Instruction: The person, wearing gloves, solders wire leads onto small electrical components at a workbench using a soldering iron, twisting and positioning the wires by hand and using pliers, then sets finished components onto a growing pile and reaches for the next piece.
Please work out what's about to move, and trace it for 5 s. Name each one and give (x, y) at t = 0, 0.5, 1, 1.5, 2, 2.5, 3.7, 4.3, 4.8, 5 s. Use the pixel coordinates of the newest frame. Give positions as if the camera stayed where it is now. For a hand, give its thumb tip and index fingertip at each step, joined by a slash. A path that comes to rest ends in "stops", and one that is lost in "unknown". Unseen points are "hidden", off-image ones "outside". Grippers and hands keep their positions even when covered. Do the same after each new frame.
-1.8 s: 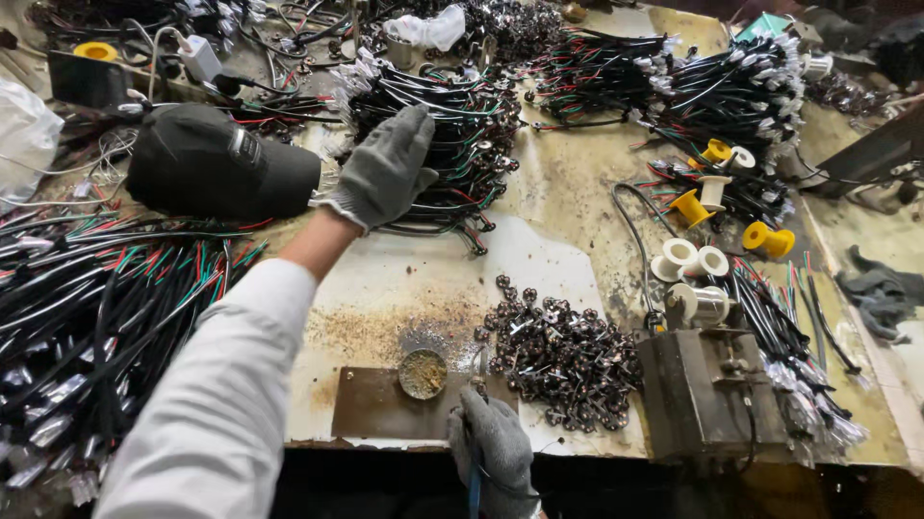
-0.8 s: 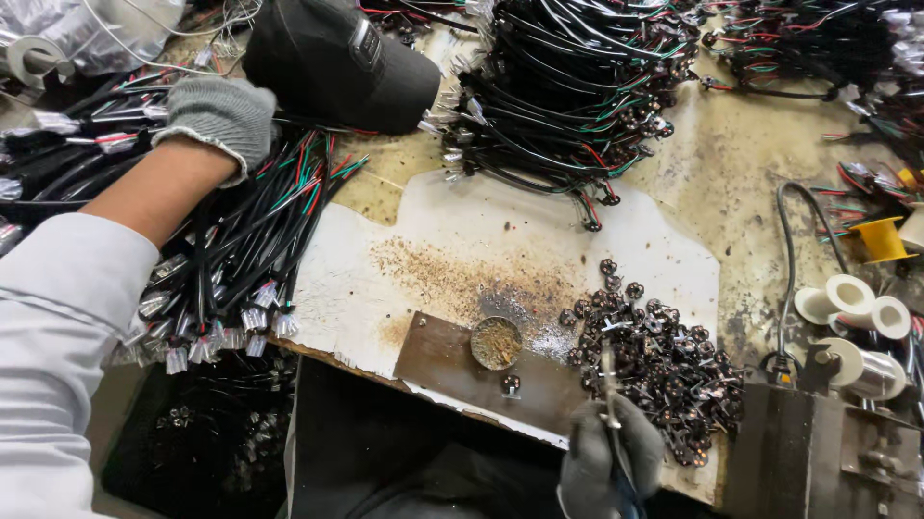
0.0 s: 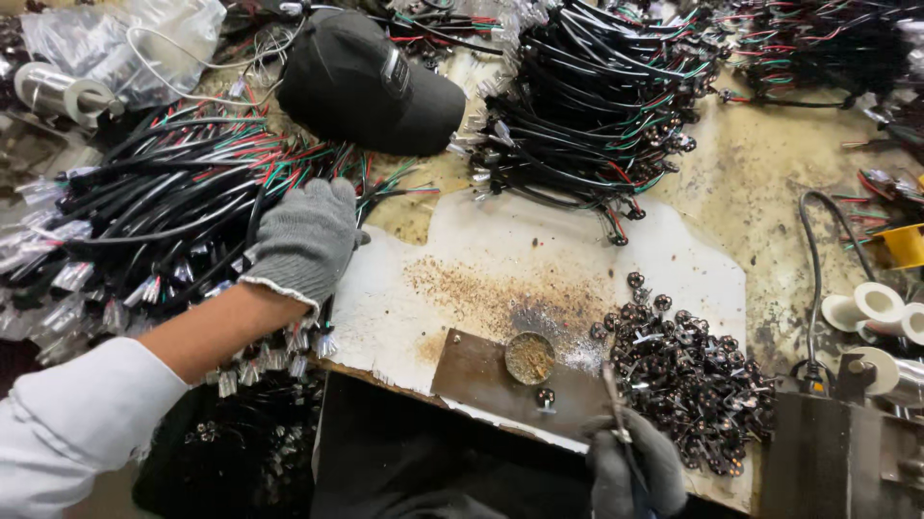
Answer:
blue-handled soldering iron: (625, 444) (627, 474) (648, 480) (598, 496) (592, 493) (592, 458) (622, 491) outside outside (655, 518)
black cable with red, green and black leads: (303, 231) (482, 450) (480, 475) (486, 503) (498, 498) (501, 483) (489, 451) (494, 464) stops
left hand: (354, 226)/(332, 204) (493, 461)/(485, 441) (507, 470)/(514, 462) (522, 481)/(525, 465) (530, 493)/(521, 500) (534, 472)/(532, 460) (518, 445)/(512, 430) (522, 452)/(514, 444) stops
right hand: (605, 427)/(606, 413) (588, 473)/(613, 437) (606, 442)/(621, 438) (543, 494)/(591, 455) (539, 496)/(591, 457) (552, 467)/(578, 422) (599, 492)/(599, 467) (570, 518)/(574, 492) outside/(571, 510) (603, 493)/(605, 495)

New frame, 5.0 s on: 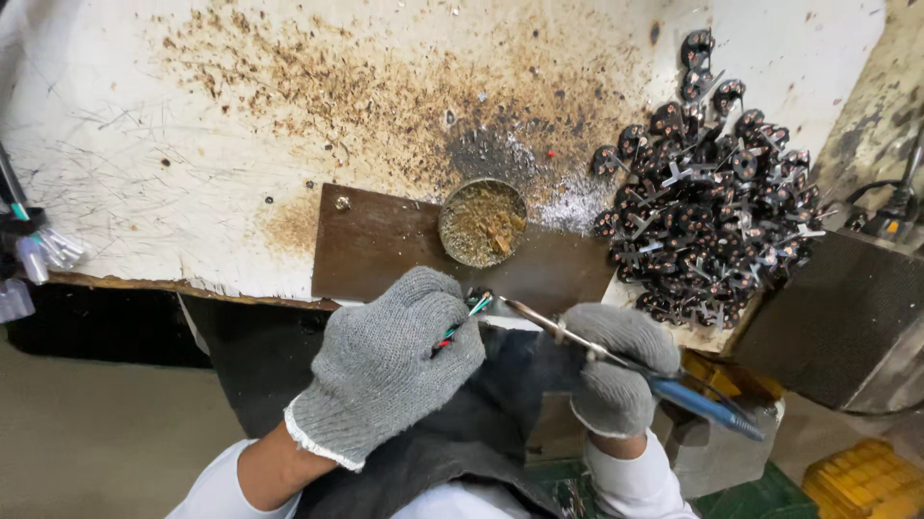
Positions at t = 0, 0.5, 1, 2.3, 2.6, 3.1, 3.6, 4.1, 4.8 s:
blue-handled soldering iron: (624, 363) (560, 401) (559, 398) (622, 348) (595, 372) (590, 360) (696, 353) (588, 333) (543, 384)
black cable with red, green and black leads: (435, 349) (442, 346) (434, 349) (436, 333) (437, 334) (436, 329) (434, 326) (427, 331) (435, 354)
small round black component with metal tab: (479, 298) (479, 298) (479, 298) (479, 298) (479, 298) (479, 298) (488, 310) (491, 303) (486, 339)
left hand: (473, 329)/(453, 323) (474, 330)/(454, 328) (470, 333)/(451, 325) (475, 319)/(453, 313) (480, 329)/(459, 311) (480, 323)/(457, 308) (477, 312)/(459, 301) (471, 318)/(452, 306) (455, 357)/(462, 335)
right hand: (566, 339)/(567, 333) (524, 399)/(542, 351) (523, 381)/(535, 345) (577, 298)/(573, 292) (541, 347)/(537, 324) (538, 341)/(541, 315) (642, 311)/(671, 280) (573, 306)/(583, 277) (505, 381)/(525, 373)

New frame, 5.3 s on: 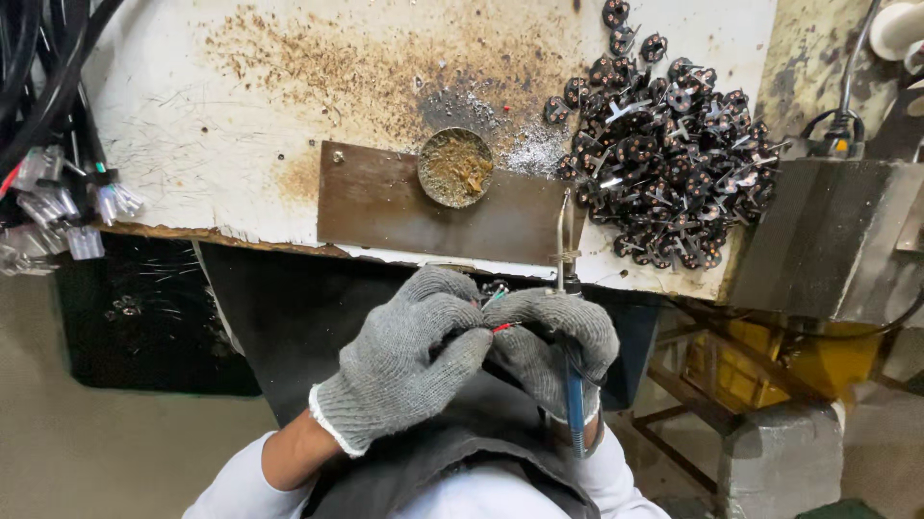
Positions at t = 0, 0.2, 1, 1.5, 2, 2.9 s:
blue-handled soldering iron: (570, 317) (572, 315) (584, 262) (575, 275) (514, 286) (523, 282)
black cable with red, green and black leads: (445, 340) (451, 339) (420, 247) (354, 273) (409, 287) (412, 281)
small round black component with metal tab: (495, 290) (494, 284) (449, 262) (418, 247) (456, 259) (448, 251)
left hand: (482, 345)/(478, 323) (487, 338)/(479, 313) (456, 228)/(439, 235) (414, 245)/(408, 240) (441, 264)/(432, 254) (441, 265)/(430, 252)
right hand: (491, 327)/(505, 309) (501, 324)/(532, 292) (540, 234)/(533, 225) (501, 262)/(518, 259) (479, 281)/(482, 261) (464, 269)/(493, 264)

